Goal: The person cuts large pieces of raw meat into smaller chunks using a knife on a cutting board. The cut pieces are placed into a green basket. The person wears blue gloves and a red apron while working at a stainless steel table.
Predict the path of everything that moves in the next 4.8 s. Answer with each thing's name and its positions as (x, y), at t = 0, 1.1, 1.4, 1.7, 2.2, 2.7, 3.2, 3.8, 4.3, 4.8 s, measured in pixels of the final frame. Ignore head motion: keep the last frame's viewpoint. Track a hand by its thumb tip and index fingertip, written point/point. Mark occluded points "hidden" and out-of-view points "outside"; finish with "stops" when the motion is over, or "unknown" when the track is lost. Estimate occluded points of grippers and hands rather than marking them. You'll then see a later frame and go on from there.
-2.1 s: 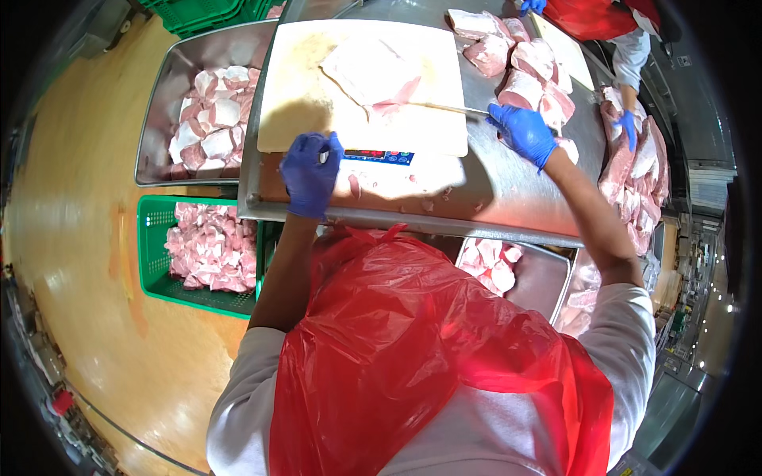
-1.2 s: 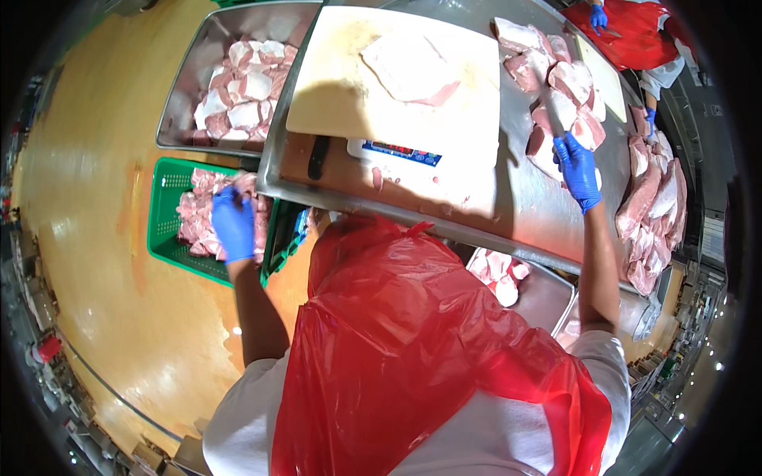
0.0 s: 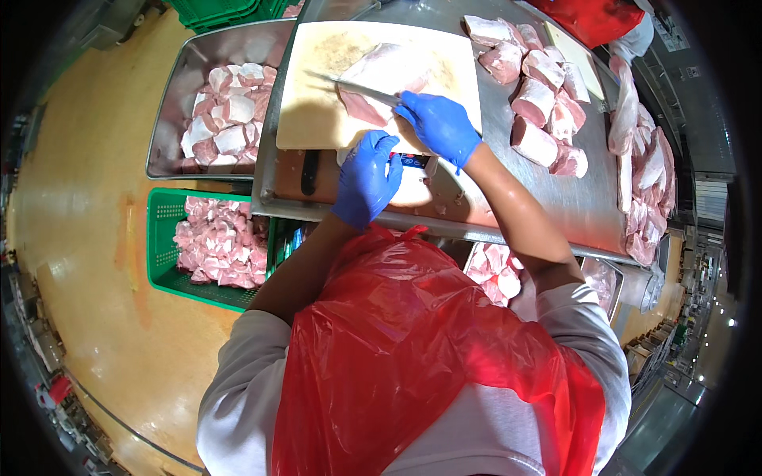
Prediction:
black-handled knife: (391, 100) (408, 123) (450, 129) (389, 118) (529, 119) (485, 119) (433, 64) (521, 256) (529, 278) (550, 226)
fat-capped pork chunk: (383, 81) (383, 81) (383, 81) (383, 81) (383, 81) (383, 81) (327, 79) hidden hidden hidden
round pork loin chunk: (535, 142) (535, 142) (535, 142) (535, 142) (535, 142) (535, 142) (535, 142) (545, 149) (509, 144) (483, 118)
small pork trimming: hidden (371, 121) (345, 130) (341, 124) hidden hidden hidden hidden hidden hidden
left hand: (395, 155)/(396, 138) (379, 140)/(375, 138) (333, 152)/(326, 153) (321, 143)/(314, 142) (192, 183)/(180, 163) (331, 53)/(329, 42) (339, 76)/(333, 59) (524, 154)/(544, 124) (519, 151)/(516, 128) (477, 101)/(472, 100)
right hand: (401, 116)/(405, 109) (429, 137)/(425, 127) (471, 148)/(469, 136) (410, 135)/(405, 123) (522, 130)/(517, 139) (478, 117)/(471, 127) (430, 74)/(416, 84) (513, 265)/(505, 265) (522, 284)/(514, 280) (547, 225)/(536, 223)

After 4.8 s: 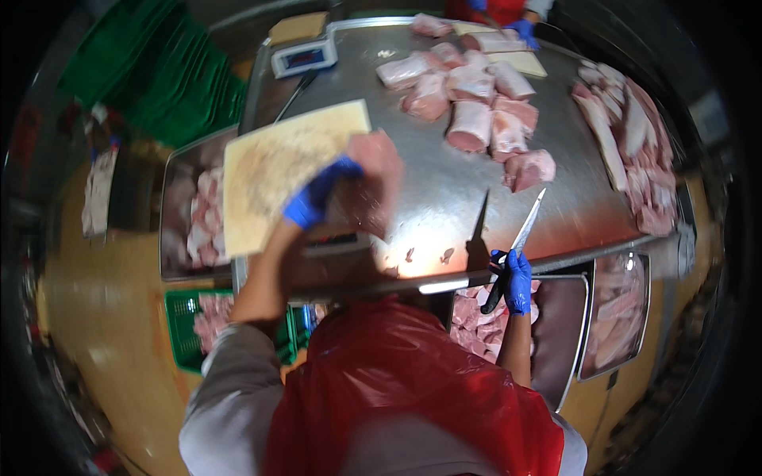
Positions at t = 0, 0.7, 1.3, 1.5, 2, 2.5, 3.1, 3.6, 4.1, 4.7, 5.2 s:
black-handled knife: (517, 248) (349, 198) (384, 223) (336, 192) (379, 217) (333, 160) (295, 195) (396, 202) (303, 208) (280, 208) (346, 241)
round pork loin chunk: (371, 181) (296, 180) (296, 180) (296, 180) (296, 180) (296, 178) (284, 185) stops
small pork trimming: hidden hidden hidden hidden hidden hidden hidden hidden (293, 219) (241, 247) hidden
left hand: (356, 169)/(364, 165) (279, 225)/(272, 212) (273, 231)/(268, 234) (297, 215)/(288, 214) (260, 252)/(256, 252) (278, 198)/(276, 183) (302, 230)/(295, 219) (288, 231)/(279, 225) (298, 229)/(292, 230) (226, 258)/(221, 260) (197, 300)/(181, 295)
right hand: (512, 249)/(500, 250) (361, 221)/(364, 212) (409, 233)/(412, 224) (349, 212)/(355, 207) (405, 221)/(405, 212) (333, 163)/(334, 174) (307, 208)/(314, 201) (420, 212)/(420, 204) (331, 220)/(324, 210) (308, 227)/(307, 214) (359, 264)/(366, 258)

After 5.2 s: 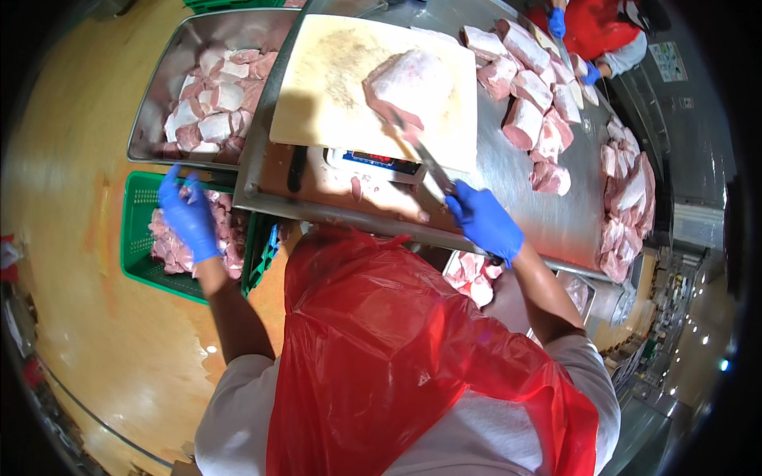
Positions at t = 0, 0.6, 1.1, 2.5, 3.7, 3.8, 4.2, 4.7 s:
black-handled knife: (437, 173) (429, 184) (520, 148) (407, 145) (388, 98) (380, 87) (455, 187) (367, 98)
left hand: (198, 183)/(178, 172) (165, 206)/(150, 201) (424, 107)/(438, 79) (359, 153)/(357, 145) (366, 105)/(351, 104) (366, 106)/(353, 108) (349, 120)/(339, 119) (363, 115)/(334, 104)
right hand: (445, 201)/(448, 197) (444, 210)/(443, 212) (512, 166)/(508, 178) (428, 161)/(424, 149) (392, 114)/(400, 120) (385, 108)/(394, 113) (465, 198)/(473, 192) (376, 121)/(387, 115)

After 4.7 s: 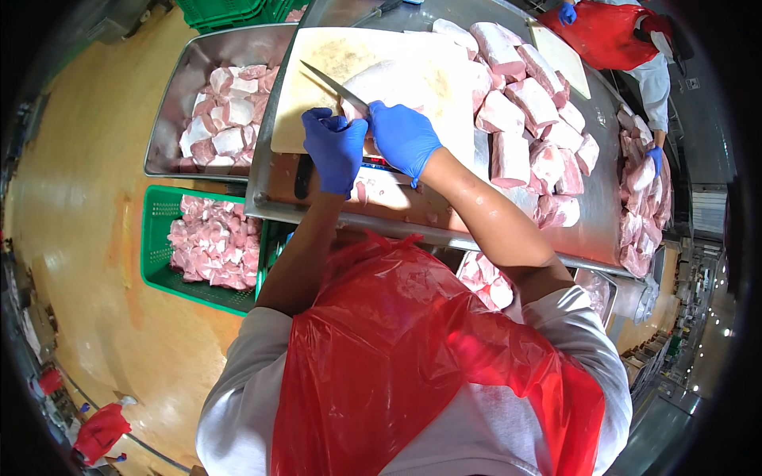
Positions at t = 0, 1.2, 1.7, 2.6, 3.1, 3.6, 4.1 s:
black-handled knife: (360, 105) (517, 156) (401, 82) (521, 275) (529, 237) (516, 133) (428, 140)
oblong pork loin chunk: (510, 158) (510, 158) (510, 158) (505, 161) (522, 215) (477, 128) (392, 103)
left hand: (358, 121)/(330, 114) (197, 237)/(182, 228) (329, 91)/(334, 79) (504, 137)/(491, 123) (521, 219)/(520, 200) (454, 124)/(454, 106) (334, 138)/(326, 122)
right hand: (370, 126)/(381, 120) (511, 171)/(507, 179) (394, 74)/(384, 74) (517, 274)/(507, 268) (530, 232)/(524, 232) (512, 140)/(502, 142) (435, 157)/(441, 162)

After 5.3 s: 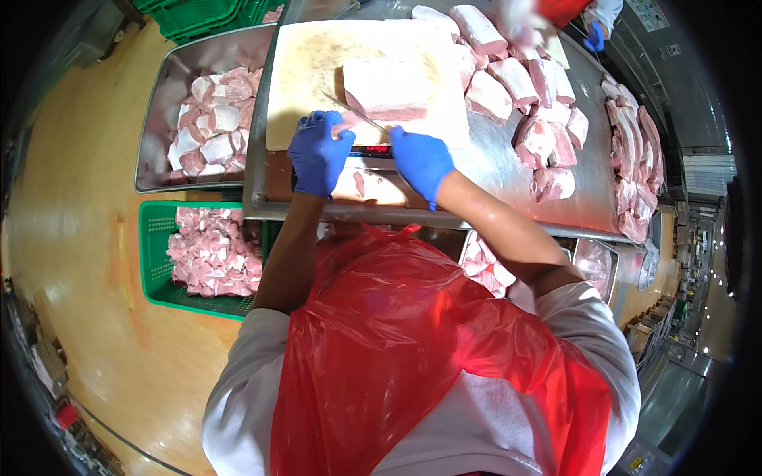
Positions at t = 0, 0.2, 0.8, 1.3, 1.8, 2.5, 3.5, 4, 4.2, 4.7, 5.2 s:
black-handled knife: (383, 129) (454, 171) (418, 115) (383, 85) (457, 124) (509, 139) (404, 106) (467, 148) (470, 126) (391, 111) (415, 115)
small pork trimming: (348, 121) (282, 153) hidden hidden hidden hidden hidden hidden hidden hidden hidden
small pork trimming: hidden hidden hidden hidden (359, 110) (231, 224) hidden hidden hidden hidden hidden
left hand: (344, 129)/(338, 122) (278, 166)/(271, 162) (353, 68)/(354, 37) (364, 103)/(358, 103) (339, 123)/(333, 126) (219, 242)/(212, 233) (385, 132)/(373, 113) (341, 137)/(337, 129) (387, 110)/(378, 104) (372, 119)/(364, 120) (364, 119)/(346, 108)
right hand: (404, 153)/(405, 140) (471, 189)/(475, 177) (412, 117)/(402, 125) (398, 103)/(400, 98) (479, 136)/(479, 129) (511, 156)/(513, 153) (416, 126)/(422, 122) (485, 159)/(484, 151) (480, 147)/(482, 141) (415, 128)/(415, 119) (437, 140)/(435, 125)

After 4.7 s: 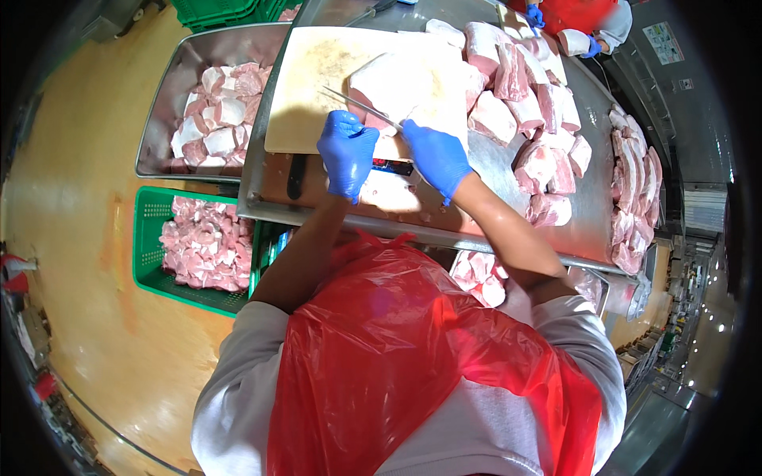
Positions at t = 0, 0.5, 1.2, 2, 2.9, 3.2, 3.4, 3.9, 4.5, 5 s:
black-handled knife: (391, 123) (414, 129) (485, 190) (474, 157) (405, 146) (410, 137) (387, 132) (415, 136) (503, 163) (433, 98)
oblong pork loin chunk: (386, 90) (386, 90) (386, 90) (394, 106) (381, 95) (381, 95) (381, 95) (381, 95) (381, 95) (391, 98)
small pork trimming: (374, 123) (361, 126) (252, 196) hidden hidden hidden hidden hidden hidden hidden
small pork trimming: hidden hidden hidden hidden hidden (366, 132) (365, 133) (369, 133) (202, 222) hidden
left hand: (371, 130)/(362, 130) (362, 129)/(346, 117) (246, 200)/(231, 203) (384, 110)/(415, 79) (361, 137)/(358, 136) (355, 142)/(352, 139) (355, 142)/(352, 139) (359, 144)/(354, 127) (210, 222)/(202, 212) (380, 99)/(373, 73)
right hand: (413, 142)/(414, 133) (433, 156)/(433, 141) (491, 209)/(496, 199) (466, 174)/(467, 181) (427, 165)/(421, 148) (432, 157)/(431, 147) (416, 152)/(412, 142) (431, 156)/(434, 149) (503, 177)/(505, 175) (435, 93)/(426, 98)

